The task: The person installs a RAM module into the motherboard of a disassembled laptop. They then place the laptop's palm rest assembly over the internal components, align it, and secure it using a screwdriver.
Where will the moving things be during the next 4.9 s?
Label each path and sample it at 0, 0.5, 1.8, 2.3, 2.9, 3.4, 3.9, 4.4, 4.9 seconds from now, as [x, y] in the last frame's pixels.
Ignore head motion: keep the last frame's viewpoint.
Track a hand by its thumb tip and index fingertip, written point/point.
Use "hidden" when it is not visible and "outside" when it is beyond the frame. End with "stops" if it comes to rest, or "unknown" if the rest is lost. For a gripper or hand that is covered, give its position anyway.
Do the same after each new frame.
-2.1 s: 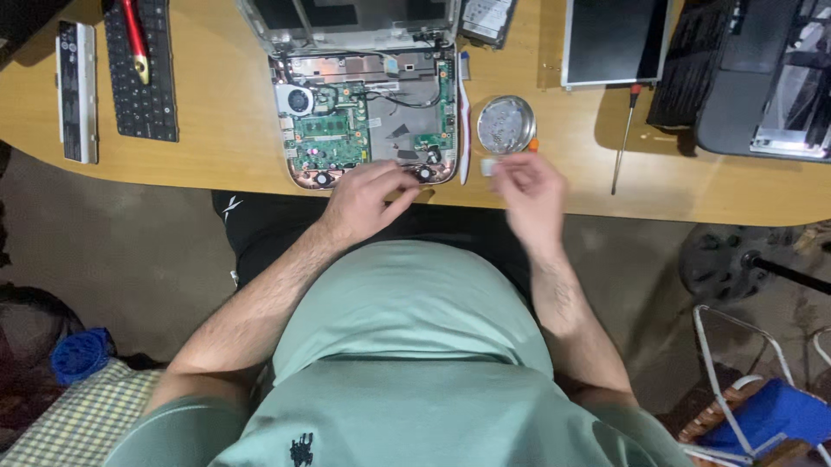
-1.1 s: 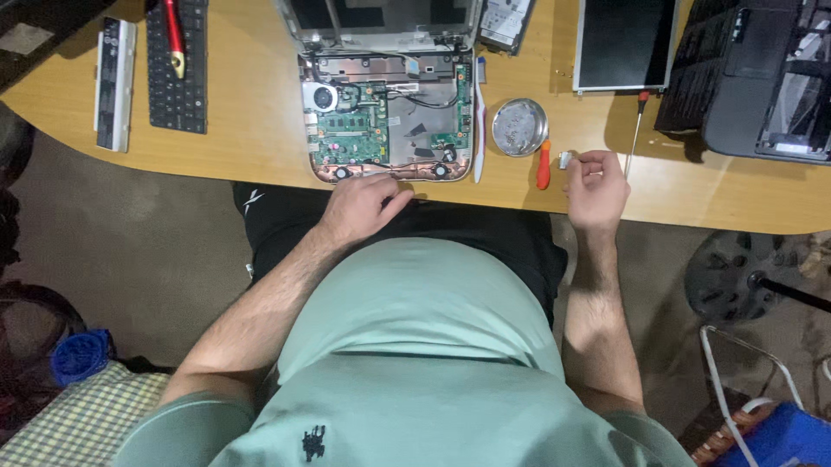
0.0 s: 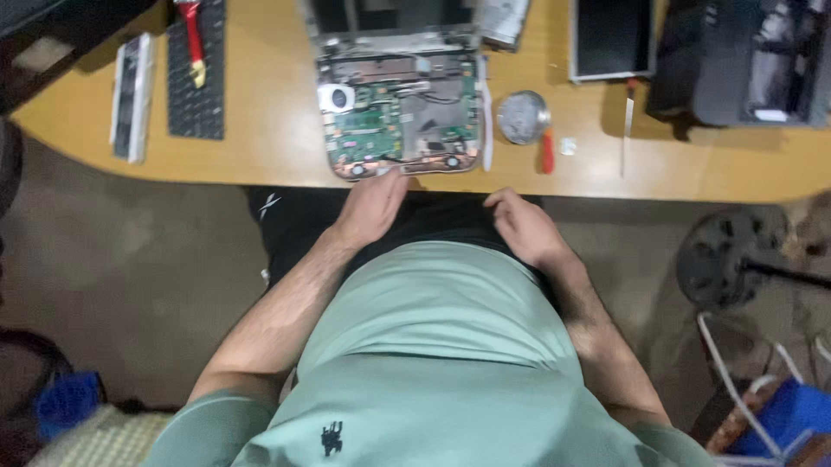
black laptop palm rest: [766, 62] [766, 62] [713, 135] [497, 165] [441, 230] [441, 205] [456, 221] [447, 217] [445, 219]
left hand: [401, 177]/[403, 189] [460, 190]/[474, 204] [474, 179]/[491, 187] [423, 190]/[424, 183] [374, 228]/[367, 220] [373, 216]/[369, 208] [365, 114]/[377, 102] [425, 109]/[408, 105] [420, 83]/[412, 83]
right hand: [499, 220]/[492, 204] [553, 212]/[555, 193] [640, 205]/[620, 206] [531, 241]/[529, 242] [491, 218]/[495, 210] [487, 219]/[490, 208] [496, 210]/[489, 208] [493, 213]/[479, 212] [493, 214]/[478, 214]

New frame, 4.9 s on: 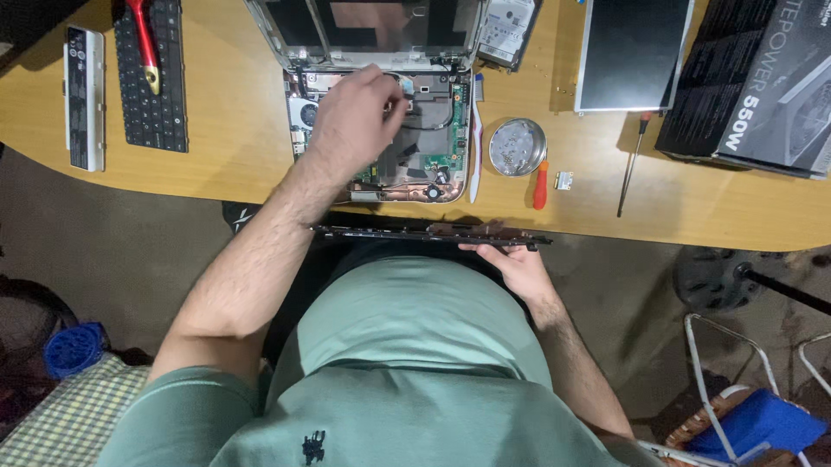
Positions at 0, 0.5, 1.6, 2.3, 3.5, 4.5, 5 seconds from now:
black laptop palm rest: [432, 236] [427, 216] [394, 161] [397, 144] [411, 141] [382, 137] [383, 128]
left hand: [407, 105]/[399, 102] [387, 117]/[390, 109] [267, 72]/[377, 95] [261, 84]/[374, 123] [390, 130]/[395, 133] [364, 141]/[365, 142] [356, 149]/[357, 148]
right hand: [479, 246]/[464, 243] [474, 234]/[469, 223] [455, 201]/[447, 189] [455, 186]/[466, 153] [454, 176]/[452, 170] [438, 166]/[436, 159] [434, 160]/[450, 138]

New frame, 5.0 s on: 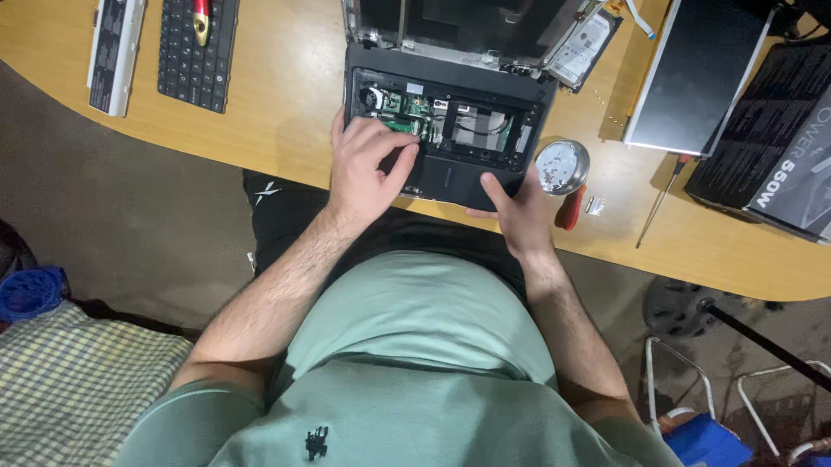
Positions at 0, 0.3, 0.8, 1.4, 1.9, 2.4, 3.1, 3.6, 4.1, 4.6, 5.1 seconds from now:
black laptop palm rest: [441, 128] [444, 122] [440, 128] [436, 134] [435, 137] [437, 132] [437, 130] [438, 130] [414, 147] stops
open disassembled laptop: [451, 78] [451, 78] [451, 78] [451, 78] [451, 78] [451, 78] [451, 78] [451, 73] [422, 88] stops
left hand: [412, 146]/[414, 144] [413, 147]/[414, 146] [408, 159]/[409, 158] [412, 168]/[410, 166] [413, 171]/[410, 171] [414, 165]/[411, 165] [388, 156]/[403, 143] [346, 107]/[344, 85] [329, 127]/[322, 107] [324, 127]/[321, 95] [323, 127]/[321, 87]
right hand: [486, 169]/[500, 148] [500, 176]/[529, 151] [500, 181]/[524, 146] [491, 190]/[534, 144] [493, 190]/[534, 143] [495, 186]/[534, 139] [498, 180]/[534, 136] [487, 185]/[529, 131] [472, 198]/[506, 145] stops

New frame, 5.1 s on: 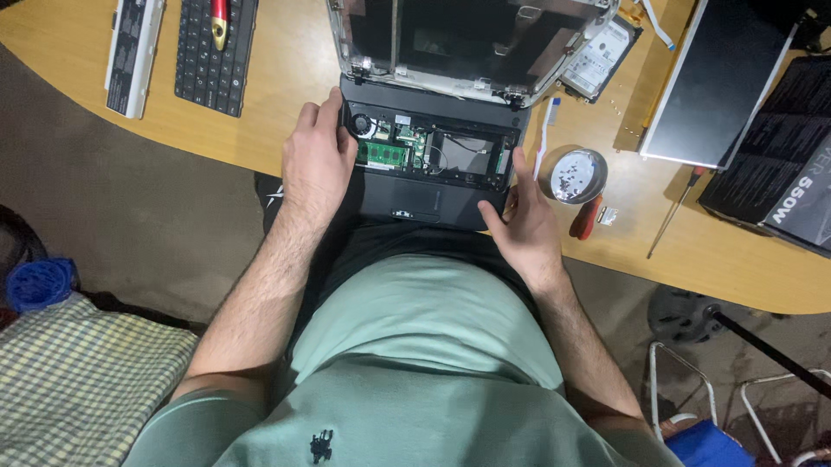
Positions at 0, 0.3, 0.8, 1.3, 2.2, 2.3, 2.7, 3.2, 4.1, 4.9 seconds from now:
black laptop palm rest: [427, 156] [426, 156] [428, 156] [429, 153] [426, 158] [427, 156] [427, 157] [428, 156] [410, 184] [416, 186]
open disassembled laptop: [436, 99] [436, 99] [437, 99] [440, 94] [435, 100] [435, 99] [433, 100] [433, 98] [415, 124] [418, 127]
left hand: [338, 133]/[338, 94] [338, 134]/[336, 93] [342, 128]/[334, 84] [359, 81]/[357, 68] [355, 83]/[352, 74] [354, 82]/[352, 74] [354, 84]/[355, 74] [353, 87]/[356, 72] [324, 105]/[333, 92] [333, 121]/[336, 99]
right hand: [485, 206]/[519, 151] [486, 205]/[516, 153] [469, 219]/[521, 148] [468, 229]/[523, 145] [495, 177]/[516, 142] [516, 145]/[536, 104] [514, 106]/[531, 114] [512, 98]/[526, 108] [486, 142]/[485, 113] [490, 144]/[493, 118]

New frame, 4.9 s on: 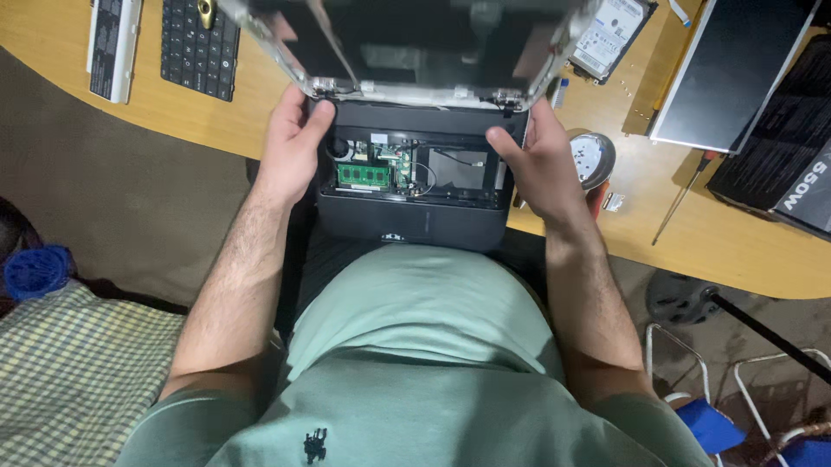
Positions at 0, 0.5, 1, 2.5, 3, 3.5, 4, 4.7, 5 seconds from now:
left hand: [329, 104]/[332, 79] [341, 112]/[340, 84] [350, 124]/[340, 92] [359, 115]/[346, 85] [417, 113]/[415, 96] [428, 114]/[422, 104] [415, 116]/[422, 100] [402, 82]/[406, 87] [404, 78]/[406, 82]
right hand: [495, 128]/[499, 100] [492, 127]/[495, 95] [495, 131]/[495, 98] [500, 110]/[508, 82] [492, 113]/[498, 91] [474, 142]/[508, 92] [478, 161]/[521, 108] [440, 234]/[440, 169] [443, 230]/[440, 168]

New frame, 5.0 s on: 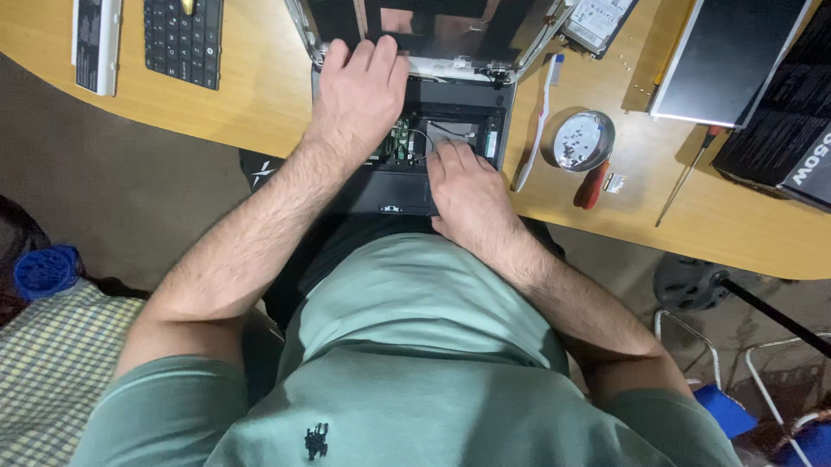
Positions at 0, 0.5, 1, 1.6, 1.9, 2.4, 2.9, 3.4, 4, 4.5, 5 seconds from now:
left hand: [390, 59]/[393, 63] [377, 73]/[395, 64] [394, 64]/[406, 71] [392, 70]/[410, 70] [409, 77]/[411, 70] [343, 113]/[342, 115] [314, 98]/[311, 74] [326, 66]/[317, 57] [327, 69]/[330, 49] [324, 68]/[331, 53] [327, 80]/[332, 62]

